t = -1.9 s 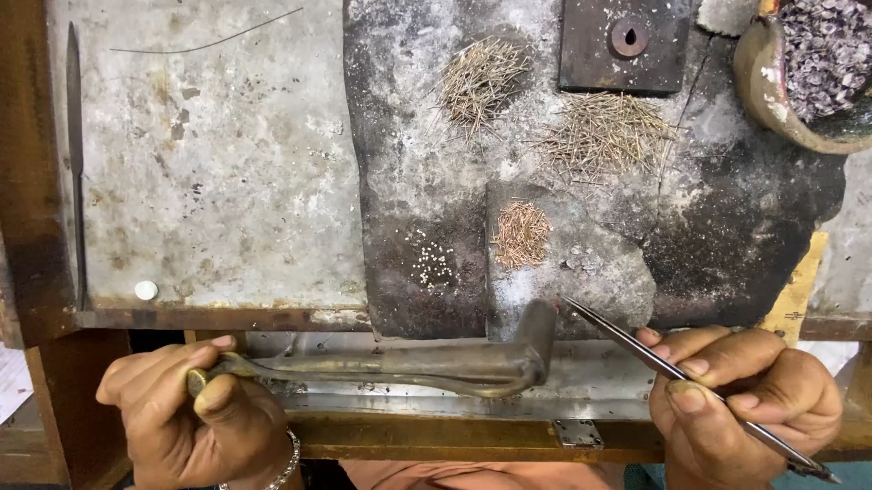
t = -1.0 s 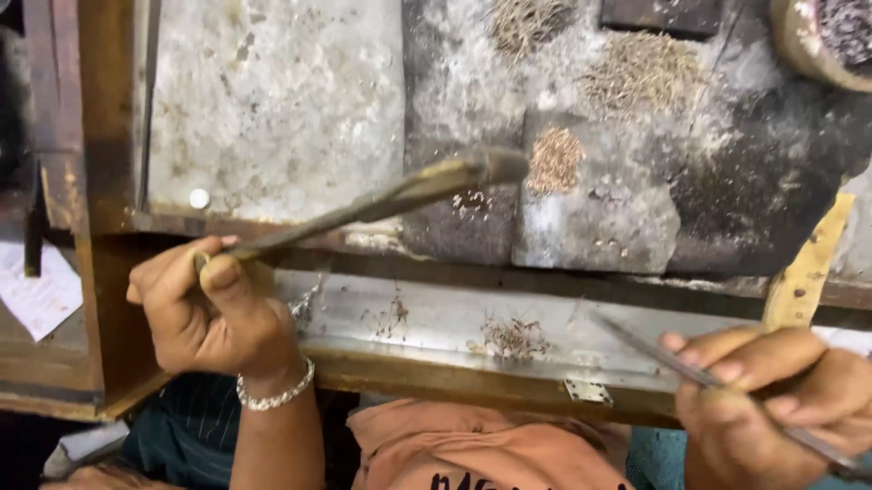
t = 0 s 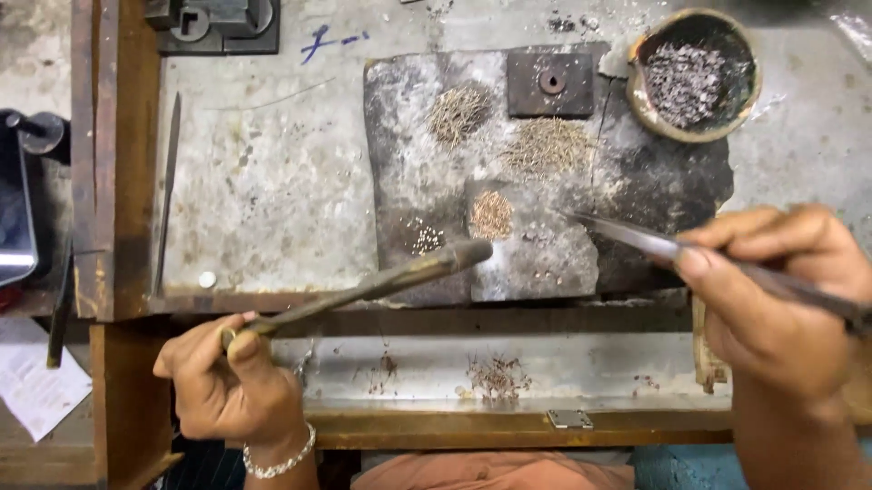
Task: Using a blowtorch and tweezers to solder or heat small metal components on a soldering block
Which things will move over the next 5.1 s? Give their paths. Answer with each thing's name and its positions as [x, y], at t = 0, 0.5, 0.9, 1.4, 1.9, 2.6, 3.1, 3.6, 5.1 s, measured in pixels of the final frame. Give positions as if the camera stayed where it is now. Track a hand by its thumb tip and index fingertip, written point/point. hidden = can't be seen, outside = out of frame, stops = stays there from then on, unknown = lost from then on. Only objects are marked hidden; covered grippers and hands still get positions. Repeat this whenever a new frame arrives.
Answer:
brass blowtorch: [368, 289] [371, 298] [377, 297] [401, 308] [408, 319] [409, 325] [411, 332] stops
long steel tweezers: [722, 267] [713, 212] [714, 220] [698, 307] [674, 320] [662, 331] stops
left hand: [237, 329]/[246, 322] [247, 327]/[244, 321] [254, 323]/[247, 320] [286, 321]/[279, 316] [293, 322]/[285, 316] stops
right hand: [688, 261]/[742, 257] [675, 198]/[726, 193] [686, 213]/[754, 203] [691, 308]/[751, 302] [666, 320]/[718, 325] [653, 335]/[701, 340] [654, 335]/[699, 337] [655, 334]/[699, 335] [657, 338]/[707, 339]

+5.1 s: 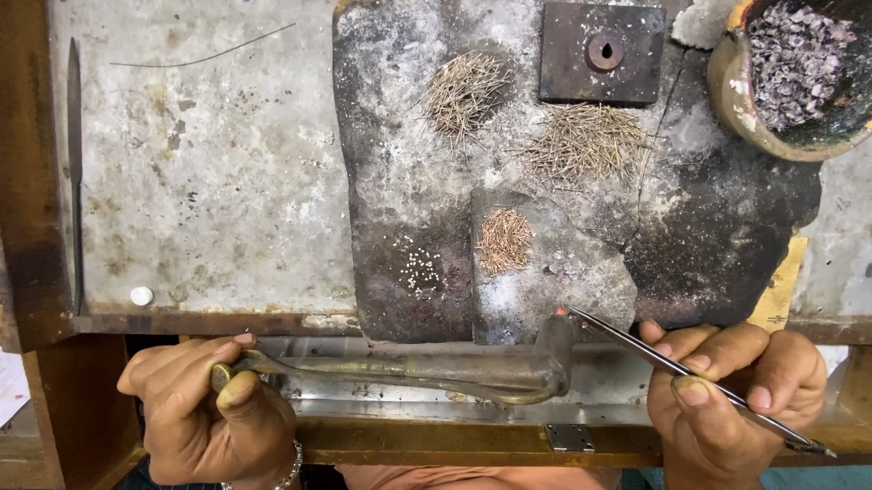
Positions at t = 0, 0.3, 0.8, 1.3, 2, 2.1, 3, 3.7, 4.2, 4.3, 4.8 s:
brass blowtorch: [401, 370] [392, 369] [370, 358] [342, 310] [345, 323] [346, 323] [351, 337] [352, 337] [353, 339] [353, 338] [384, 340]
long steel tweezers: [700, 381] [700, 382] [700, 380] [590, 448] [827, 308] [806, 287] [815, 336] [822, 307] [829, 316] [828, 319] [779, 345]
left hand: [242, 379]/[234, 357] [233, 380]/[227, 361] [202, 378]/[201, 355] [182, 375]/[180, 360] [180, 384]/[190, 359] [183, 379]/[190, 358] [189, 383]/[186, 361] [193, 372]/[193, 358] [192, 375]/[192, 360] [197, 372]/[195, 355] [234, 372]/[230, 348]
right hand: [689, 385]/[753, 397] [689, 385]/[752, 396] [690, 384]/[753, 397] [556, 448]/[600, 449] [795, 312]/outside [750, 270]/[861, 281] [766, 348]/outside [798, 290]/outside [785, 292]/outside [787, 306]/outside [750, 343]/[838, 363]

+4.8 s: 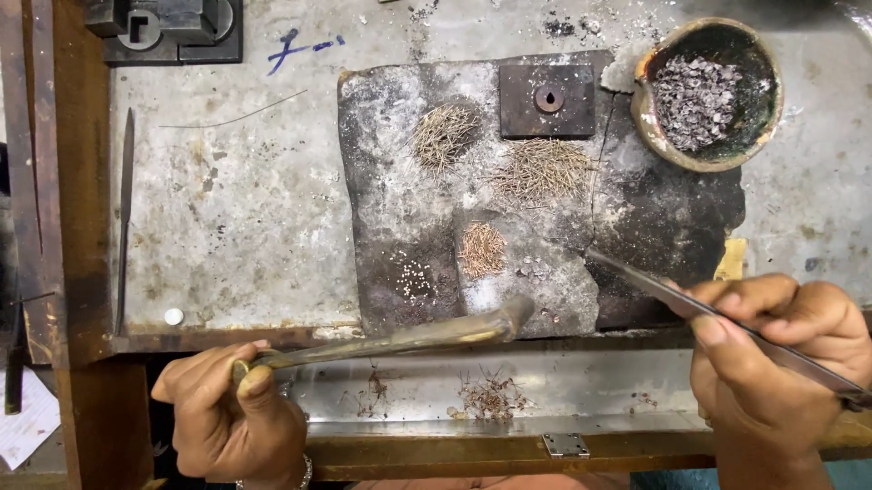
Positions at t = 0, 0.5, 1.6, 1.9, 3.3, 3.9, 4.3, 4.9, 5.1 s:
brass blowtorch: [384, 343] [403, 353] [407, 378] [408, 376] [406, 376] [366, 361] [359, 347] stops
long steel tweezers: [726, 327] [689, 355] [676, 361] [677, 361] [677, 361] [684, 363] [609, 445] [754, 385] [741, 306]
left hand: [255, 369]/[250, 354] [276, 363]/[266, 350] [269, 376]/[263, 358] [267, 374]/[261, 357] [264, 371]/[259, 356] [222, 374]/[217, 365] [216, 380]/[213, 372] [223, 379]/[221, 362] [226, 377]/[224, 361]
right hand: [704, 328]/[774, 337] [672, 357]/[725, 362] [671, 364]/[714, 370] [671, 364]/[716, 371] [673, 366]/[712, 366] [677, 369]/[722, 373] [556, 432]/[590, 437] [745, 410]/[803, 389] [706, 290]/[772, 306]

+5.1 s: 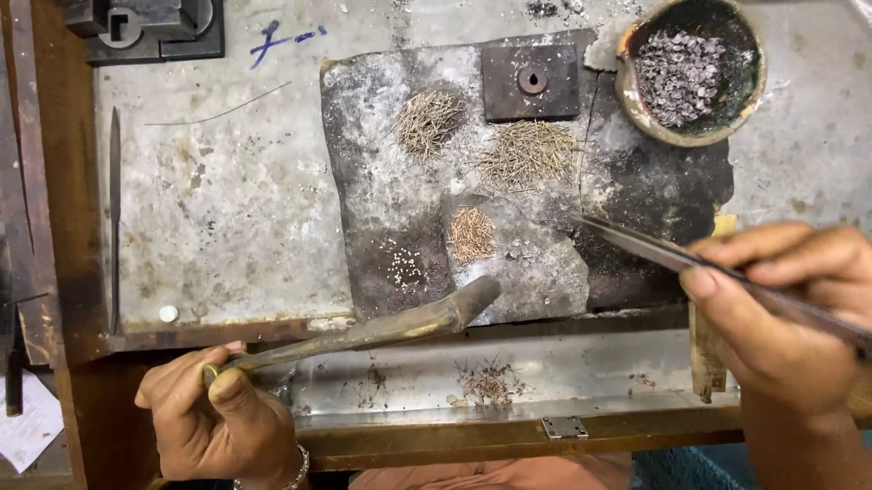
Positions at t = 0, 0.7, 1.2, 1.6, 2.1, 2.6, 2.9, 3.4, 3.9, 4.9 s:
long steel tweezers: [729, 282] [695, 232] [718, 280] [723, 293] [706, 349] [703, 349] [687, 337] [718, 344] [744, 302] [742, 272]
right hand: [694, 267]/[760, 280] [647, 220]/[721, 209] [664, 256]/[746, 260] [669, 266]/[758, 275] [656, 324]/[750, 344] [643, 332]/[750, 340] [629, 320]/[726, 329] [668, 331]/[764, 362] [714, 326]/[783, 297] [702, 258]/[765, 263]

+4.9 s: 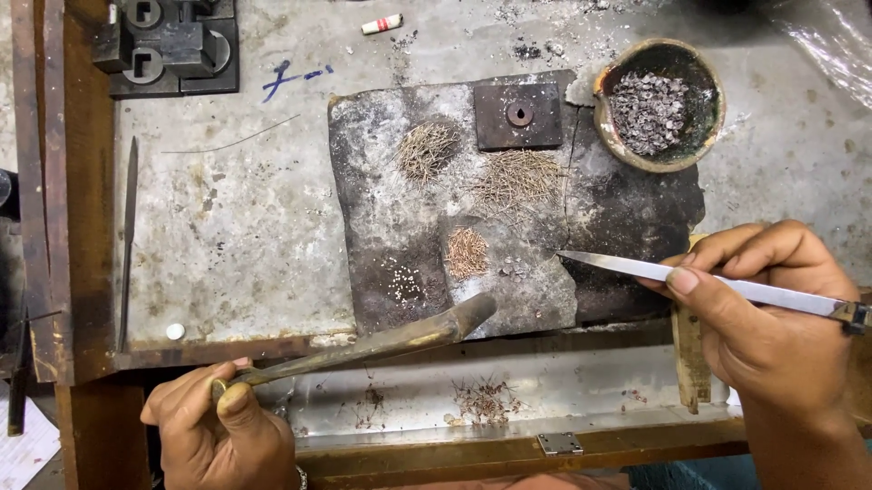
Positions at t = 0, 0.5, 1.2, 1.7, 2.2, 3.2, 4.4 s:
brass blowtorch: [358, 350] [376, 351] [395, 348] [403, 355] [403, 361] [407, 364] [405, 369]
long steel tweezers: [715, 284] [706, 308] [683, 324] [664, 335] [667, 343] [669, 348] [671, 351]
left hand: [235, 381]/[225, 369] [256, 375]/[250, 364] [276, 368]/[268, 360] [286, 365]/[275, 355] [280, 370]/[271, 359] [284, 379]/[273, 364] [277, 378]/[271, 365]
right hand: [679, 272]/[734, 275] [679, 314]/[755, 304] [668, 320]/[722, 318] [651, 337]/[705, 332] [657, 341]/[712, 340] [653, 346]/[709, 347] [655, 351]/[714, 349]

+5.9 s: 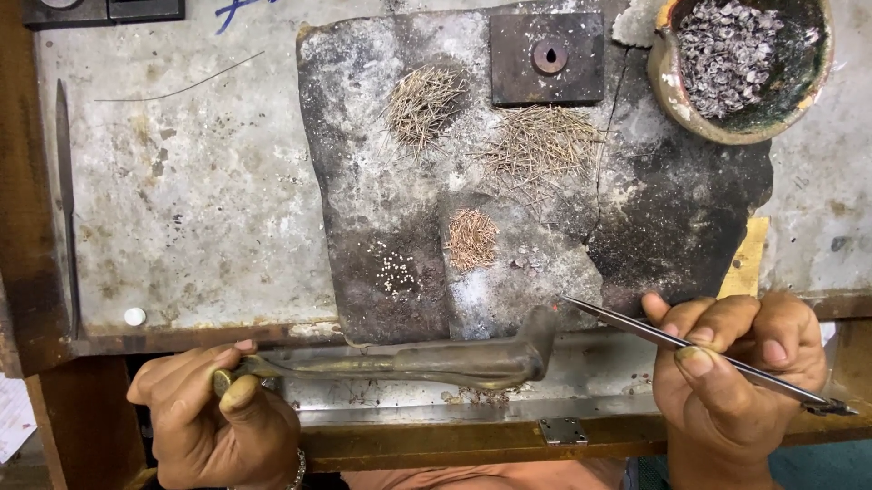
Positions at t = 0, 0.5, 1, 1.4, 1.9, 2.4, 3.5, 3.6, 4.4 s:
brass blowtorch: [391, 363] [366, 357] [344, 353] [342, 353] [341, 346] [338, 343] [349, 344] [351, 345] [359, 354]
long steel tweezers: [708, 357] [705, 354] [637, 425] [626, 433] [696, 369] [697, 387] [685, 402] [691, 403] [617, 417]
left hand: [240, 385]/[235, 363] [210, 382]/[205, 364] [193, 386]/[191, 371] [189, 392]/[189, 372] [184, 390]/[185, 371] [183, 388]/[184, 369] [196, 382]/[190, 368] [198, 379]/[194, 365] [204, 384]/[207, 364]
right hand: [689, 353]/[761, 357] [689, 353]/[758, 357] [597, 424]/[657, 424] [590, 435]/[644, 436] [679, 361]/[756, 367] [676, 376]/[760, 394] [669, 390]/[759, 417] [671, 388]/[762, 416] [614, 444]/[701, 478]

